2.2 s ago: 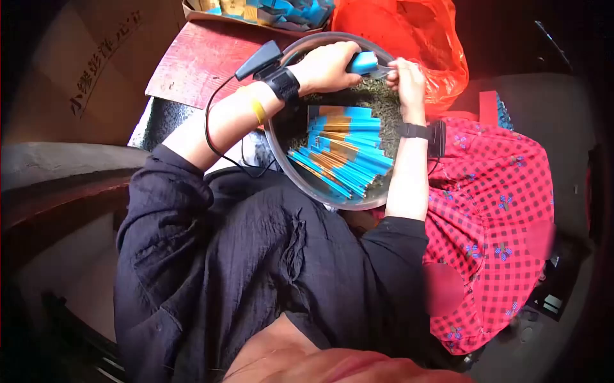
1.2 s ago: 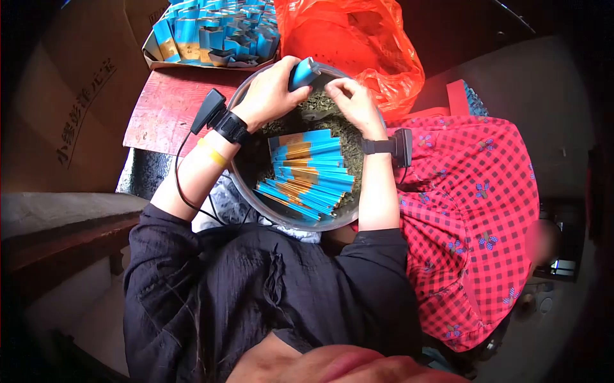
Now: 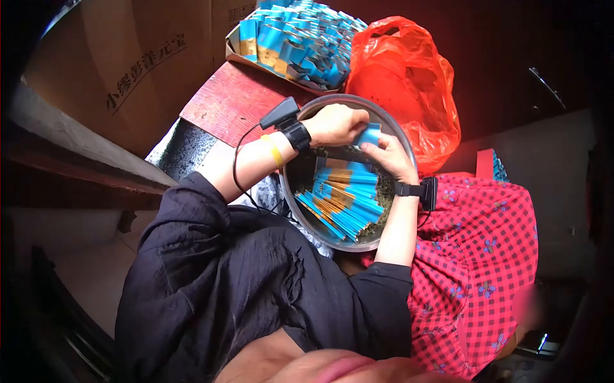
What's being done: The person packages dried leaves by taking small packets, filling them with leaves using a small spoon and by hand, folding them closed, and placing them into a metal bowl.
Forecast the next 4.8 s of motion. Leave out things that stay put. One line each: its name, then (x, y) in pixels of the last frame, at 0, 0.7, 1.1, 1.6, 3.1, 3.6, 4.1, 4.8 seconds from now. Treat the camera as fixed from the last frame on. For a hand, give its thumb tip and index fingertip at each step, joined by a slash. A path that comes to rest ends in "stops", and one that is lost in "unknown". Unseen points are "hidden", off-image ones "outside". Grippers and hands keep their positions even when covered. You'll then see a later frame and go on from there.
blue and gold tea packet: (368, 135) (379, 120) (372, 114) (369, 113) (369, 111) (369, 114) stops
small clear plastic spoon: (371, 143) (371, 143) (371, 143) (369, 138) (402, 129) (404, 119) (399, 122) (392, 126)
left hand: (363, 128)/(364, 124) (371, 122)/(371, 105) (361, 129)/(368, 105) (360, 129)/(364, 103) (363, 129)/(360, 102) (362, 133)/(365, 103) (361, 130)/(359, 100) (358, 132)/(365, 103)
right hand: (363, 146)/(360, 144) (375, 125)/(371, 126) (402, 117)/(393, 116) (372, 153)/(374, 148) (415, 121)/(406, 122) (414, 120)/(414, 117) (363, 133)/(359, 129) (403, 118)/(403, 116)

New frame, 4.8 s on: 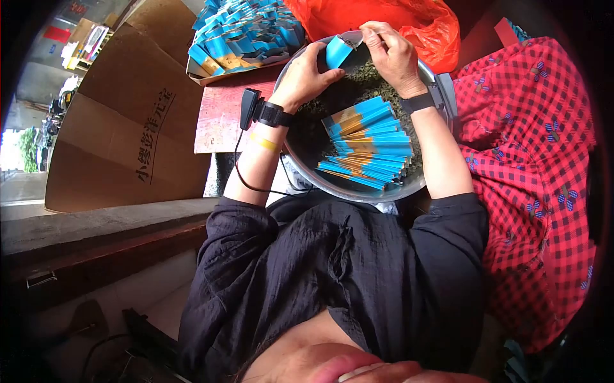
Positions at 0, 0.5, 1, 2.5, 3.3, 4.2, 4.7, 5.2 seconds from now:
blue and gold tea packet: hidden hidden hidden (353, 112) (375, 136) (337, 51) (336, 54) (344, 59)
small clear plastic spoon: (356, 45) (368, 37) hidden (355, 75) (356, 76) (356, 75) (362, 29) (374, 49)
left hand: (340, 72)/(327, 41) (340, 68)/(322, 43) (343, 68)/(323, 41) (256, 42)/(252, 34) (379, 136)/(377, 138) (329, 49)/(327, 46) stops
right hand: (365, 30)/(366, 28) (390, 22)/(384, 23) (344, 52)/(345, 46) (350, 58)/(348, 55) (357, 56)/(356, 55) (371, 70)/(367, 70) (381, 31)/(379, 26) (371, 47)/(365, 45)

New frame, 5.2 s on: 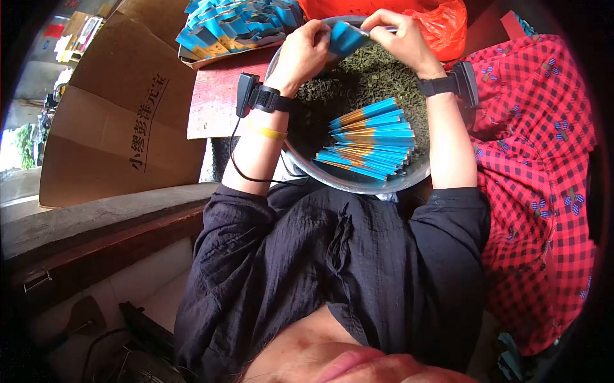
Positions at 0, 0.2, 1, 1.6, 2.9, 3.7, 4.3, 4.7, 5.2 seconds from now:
blue and gold tea packet: (344, 40) (349, 38) (347, 36) (337, 30) (350, 40) (341, 35) (338, 29) (343, 36) (341, 35)
small clear plastic spoon: (377, 31) (375, 30) (364, 28) (363, 50) (369, 32) (371, 21) (368, 22) stops
left hand: (328, 32)/(324, 29) (347, 36)/(333, 20) (360, 54)/(338, 24) (354, 45)/(328, 20) (359, 60)/(339, 32) (352, 51)/(333, 25) (352, 43)/(329, 18) (354, 52)/(337, 22) (354, 52)/(335, 22)
right hand: (373, 28)/(367, 25) (365, 31)/(361, 29) (374, 12)/(371, 13) (364, 32)/(368, 34) (393, 5)/(389, 16) (389, 6)/(389, 5) (358, 30)/(360, 37) (399, 1)/(395, 9) (385, 4)/(386, 7)

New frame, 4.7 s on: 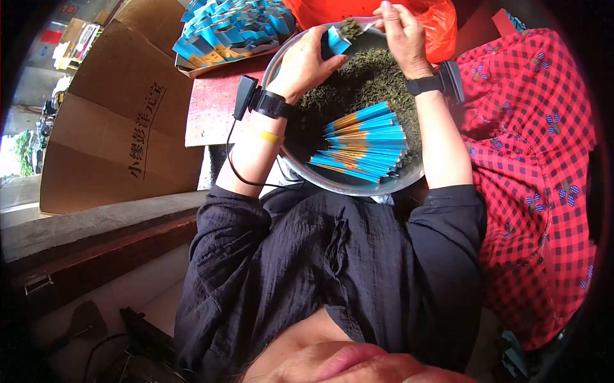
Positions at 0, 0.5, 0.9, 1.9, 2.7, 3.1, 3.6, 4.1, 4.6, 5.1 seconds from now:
blue and gold tea packet: (335, 42) (333, 42) (328, 36) (331, 41) (333, 39) (342, 44) (345, 48) (344, 50) (342, 47) (191, 30)
small clear plastic spoon: (357, 28) (353, 26) (352, 28) (347, 31) (347, 67) stops
left hand: (345, 58)/(328, 29) (346, 58)/(326, 29) (342, 49)/(319, 24) (345, 56)/(323, 28) (351, 46)/(326, 21) (337, 40)/(326, 21) (333, 40)/(325, 22) (331, 42)/(328, 33) (335, 49)/(330, 38) (179, 37)/(178, 34)
right hand: (388, 6)/(384, 13) (373, 10)/(375, 12) (338, 58)/(334, 55) (359, 20)/(360, 17) (344, 55)/(345, 42) (354, 53)/(352, 43) (359, 53)/(357, 44) (358, 49)/(356, 39) (358, 50)/(354, 38) (352, 43)/(350, 29)

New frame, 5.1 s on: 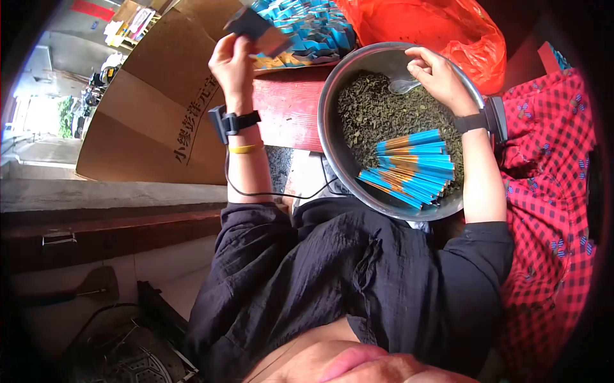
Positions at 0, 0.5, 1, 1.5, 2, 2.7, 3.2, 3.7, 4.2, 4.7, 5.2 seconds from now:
blue and gold tea packet: (257, 32) (253, 48) hidden hidden hidden hidden hidden hidden hidden hidden hidden
blue and gold tea packet: (409, 140) (409, 140) (409, 140) (424, 146) (418, 131) (364, 80) (360, 75) (362, 76) (374, 86) (413, 64) (400, 65)
left hand: (244, 36)/(244, 33) (256, 52)/(241, 48) (391, 98)/(395, 90) (412, 151)/(415, 150) (407, 125)/(410, 118) (352, 72)/(354, 72) (345, 67)/(345, 66) (349, 68)/(349, 65) (370, 80)/(367, 66) (417, 88)/(407, 48) (402, 81)/(398, 49)
right hand: (410, 67)/(408, 52) (406, 69)/(402, 60) (412, 93)/(414, 90) (409, 90)/(410, 86) (412, 83)/(412, 80) (373, 137)/(374, 129) (348, 155)/(342, 148) (380, 131)/(383, 114) (389, 75)/(390, 79) (429, 41)/(419, 56) (412, 52)/(402, 55)

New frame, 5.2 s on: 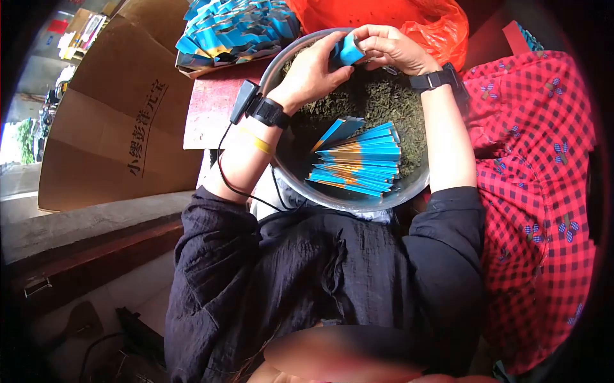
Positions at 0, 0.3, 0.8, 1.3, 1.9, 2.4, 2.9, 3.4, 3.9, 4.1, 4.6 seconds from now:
blue and gold tea packet: (348, 51) (351, 62) (343, 63) (331, 51) (332, 50) (337, 55) (338, 55) (339, 58) (328, 53) (329, 52) (325, 39)
small clear plastic spoon: (389, 70) hidden hidden hidden (376, 55) (372, 45) (364, 40) (357, 49) (345, 43) (338, 40) hidden
left hand: (350, 69)/(344, 34) (349, 78)/(352, 46) (345, 76)/(345, 48) (339, 62)/(333, 39) (348, 66)/(335, 35) (346, 71)/(335, 42) (348, 73)/(334, 42) (348, 74)/(338, 44) (346, 63)/(334, 34) (347, 61)/(336, 35) (345, 51)/(324, 22)
right hand: (360, 37)/(349, 41) (353, 58)/(349, 59) (347, 55)/(357, 60) (380, 66)/(386, 60) (382, 30)/(390, 32) (390, 21)/(384, 29) (391, 16)/(383, 24) (366, 27)/(364, 34) (336, 46)/(340, 40) (356, 28)/(360, 25) (369, 41)/(373, 44)

